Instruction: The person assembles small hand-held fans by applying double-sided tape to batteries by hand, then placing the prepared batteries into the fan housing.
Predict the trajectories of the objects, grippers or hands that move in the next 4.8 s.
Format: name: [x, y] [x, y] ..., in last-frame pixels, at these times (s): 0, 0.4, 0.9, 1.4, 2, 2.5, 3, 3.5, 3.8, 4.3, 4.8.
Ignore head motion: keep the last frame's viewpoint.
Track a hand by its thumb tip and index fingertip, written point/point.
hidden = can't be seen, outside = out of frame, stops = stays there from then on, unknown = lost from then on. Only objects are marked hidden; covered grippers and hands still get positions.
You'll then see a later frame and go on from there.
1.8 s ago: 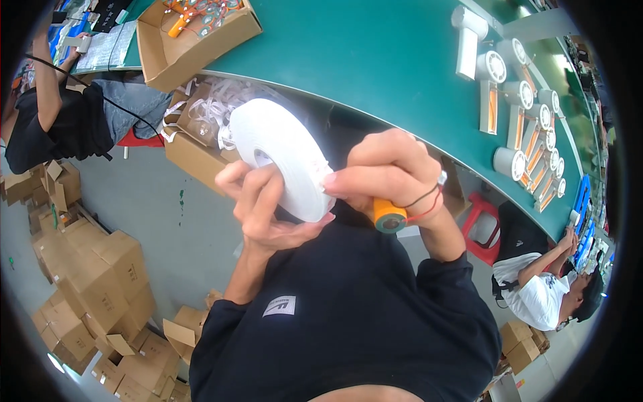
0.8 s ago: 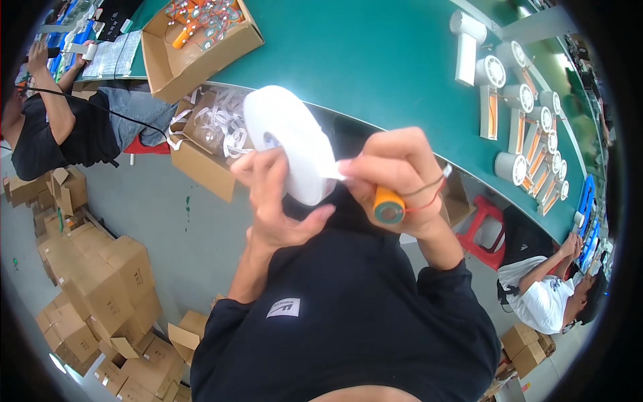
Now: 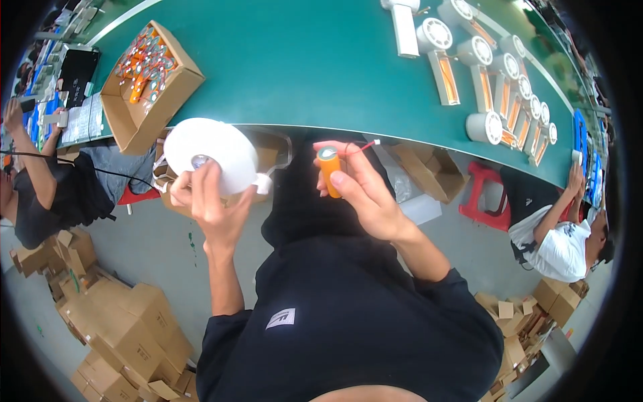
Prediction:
white double-sided tape roll: [211, 157] [257, 164] [267, 164] [266, 148] [259, 136] [260, 131] [250, 114] [256, 91] [253, 89] [241, 94] [260, 108]
orange battery with wires: [331, 172] [338, 163] [334, 163] [324, 141] [321, 129] [319, 118] [329, 82] [338, 85] [348, 96] [329, 127] [339, 153]
left hand: [242, 185]/[213, 164] [286, 202]/[264, 176] [297, 205]/[276, 178] [291, 193]/[275, 159] [287, 179]/[268, 149] [291, 174]/[271, 142] [306, 149]/[263, 119] [322, 120]/[253, 96] [310, 130]/[252, 98] [291, 137]/[252, 101] [300, 157]/[279, 119]
right hand: [327, 182]/[320, 143] [337, 167]/[336, 133] [330, 169]/[329, 138] [318, 136]/[315, 118] [315, 130]/[316, 108] [309, 113]/[310, 93] [324, 79]/[332, 46] [327, 108]/[383, 68] [342, 127]/[391, 81] [389, 230]/[359, 95] [326, 168]/[324, 150]

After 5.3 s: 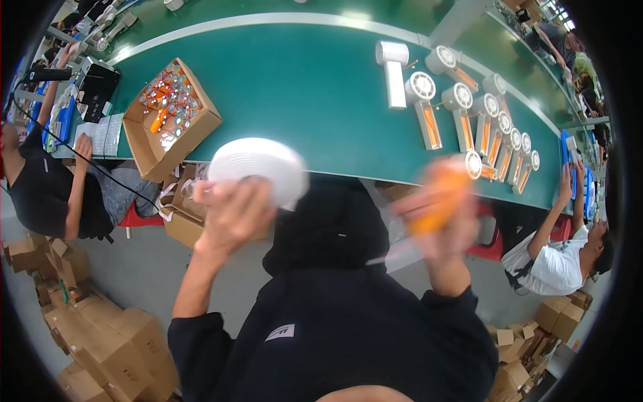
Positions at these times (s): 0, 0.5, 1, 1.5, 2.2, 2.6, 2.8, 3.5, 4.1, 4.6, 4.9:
white double-sided tape roll: [258, 174] [268, 105] stops
orange battery with wires: [439, 201] [391, 156] [394, 137] [396, 147] [424, 171] [419, 165] [422, 162] [384, 146] [376, 148] [372, 145] [372, 145]
white fan housing: outside outside outside outside [349, 111] [350, 121] [352, 126] [362, 133] stops
left hand: [272, 213]/[267, 188] [276, 140]/[272, 105] [318, 12]/outside outside [316, 83]/[333, 79] [315, 93]/[327, 86] [345, 110]/[333, 87] [350, 108]/[356, 98] [354, 108]/[361, 101] [355, 109]/[362, 102] unknown
right hand: [429, 198]/[397, 181] [382, 181]/[385, 117] [388, 150]/[392, 127] [393, 160]/[418, 118] [423, 180]/[437, 157] [413, 170]/[440, 150] [418, 165]/[442, 148] [381, 147]/[388, 125] [371, 151]/[374, 132] [367, 150]/[371, 134] [365, 149]/[373, 133]

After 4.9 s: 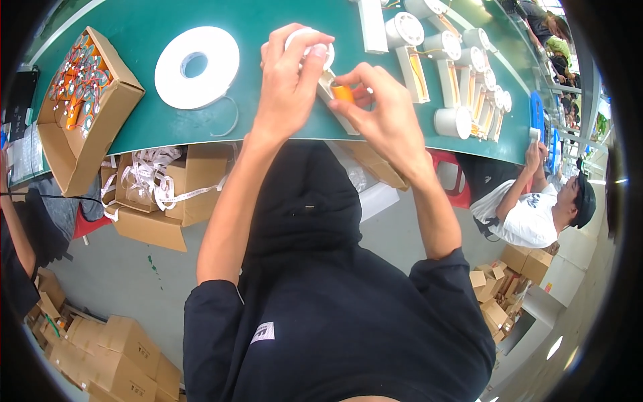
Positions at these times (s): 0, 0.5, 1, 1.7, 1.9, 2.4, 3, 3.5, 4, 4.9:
orange battery with wires: [344, 97] [344, 107] [341, 105] [342, 109] [346, 114] [342, 109] [337, 121] [378, 138] [369, 124] hidden
white fan housing: [325, 82] [326, 84] [325, 81] [328, 85] [332, 88] [330, 82] [332, 95] [305, 95] [298, 85] [512, 142]
right hand: [335, 103]/[344, 83] [344, 93]/[340, 82] [341, 100]/[338, 88] [343, 99]/[344, 92] [342, 94]/[335, 88] [345, 114]/[332, 89] [337, 160]/[324, 90] [316, 114]/[308, 99] [307, 127]/[306, 96] [500, 138]/[510, 142]

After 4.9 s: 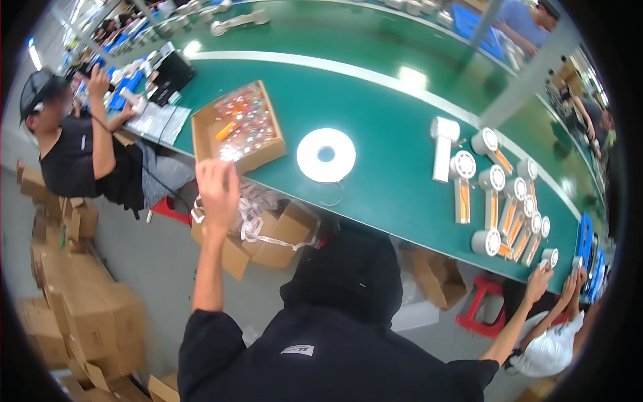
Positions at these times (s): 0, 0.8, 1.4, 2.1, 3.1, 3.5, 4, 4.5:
white double-sided tape roll: [325, 155] [325, 155] [325, 155] [325, 155] [334, 178] [313, 172] [304, 160] [341, 213]
orange battery with wires: [225, 131] [199, 133] [341, 248] [373, 237] [403, 249] [370, 266] [342, 295] [400, 250]
left hand: [233, 170]/[233, 163] [201, 146]/[196, 138] [333, 255]/[345, 225] [332, 228]/[337, 204] [323, 216]/[329, 189] [333, 215]/[314, 175] [312, 201]/[301, 163] [336, 254]/[340, 221]
right hand: [541, 264]/[550, 267] [554, 266]/[561, 274] [362, 221]/[354, 201] [377, 233]/[364, 229] [418, 243]/[382, 239] [379, 267]/[357, 255] [345, 296]/[334, 288] [399, 251]/[404, 230]

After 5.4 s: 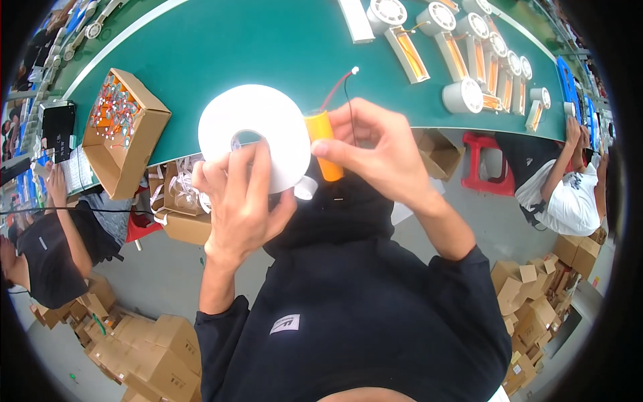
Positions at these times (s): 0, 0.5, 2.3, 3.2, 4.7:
white double-sided tape roll: [253, 139] [262, 127] [246, 128] [228, 127] [227, 88]
orange battery with wires: [325, 146] [322, 114] [332, 154] [415, 203] [291, 171]
left hand: [284, 190]/[263, 147] [294, 169]/[271, 130] [284, 168]/[255, 126] [285, 160]/[250, 140] [295, 188]/[246, 162]
right hand: [315, 147]/[321, 128] [309, 110]/[312, 90] [336, 171]/[328, 133] [387, 219]/[371, 183] [320, 97]/[273, 103]

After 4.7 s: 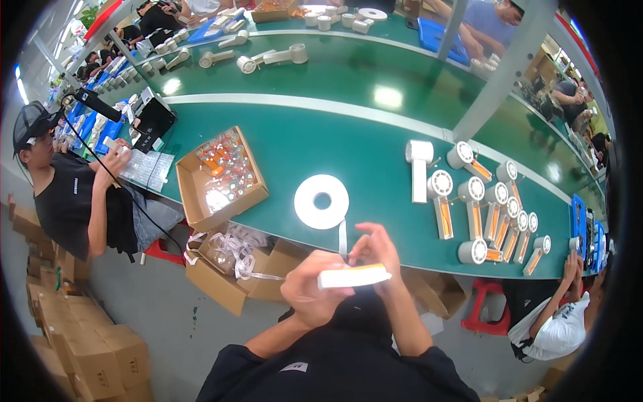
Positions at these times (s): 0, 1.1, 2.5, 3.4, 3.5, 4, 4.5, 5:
orange battery with wires: [354, 275] [401, 227] [408, 286] [436, 271] [433, 264] [420, 243] [422, 247] [410, 241]
white fan housing: [288, 54] [292, 65] [350, 137] [386, 219] [386, 219] [391, 222] [394, 224] [400, 224]
white fan housing: [254, 62] [249, 67] [296, 137] stops
left hand: [358, 285]/[339, 261] [287, 70]/[280, 56] [334, 142]/[343, 159] [375, 245]/[362, 214] [378, 238]/[381, 203] [393, 229]/[398, 222] [398, 230]/[402, 225] [402, 218]/[408, 214]
right hand: [384, 237]/[351, 228] [413, 217]/[416, 206] [416, 286]/[433, 265] [441, 270]/[465, 252] [435, 265]/[459, 246] [417, 245]/[427, 228] [418, 250]/[432, 230] [408, 245]/[413, 229]

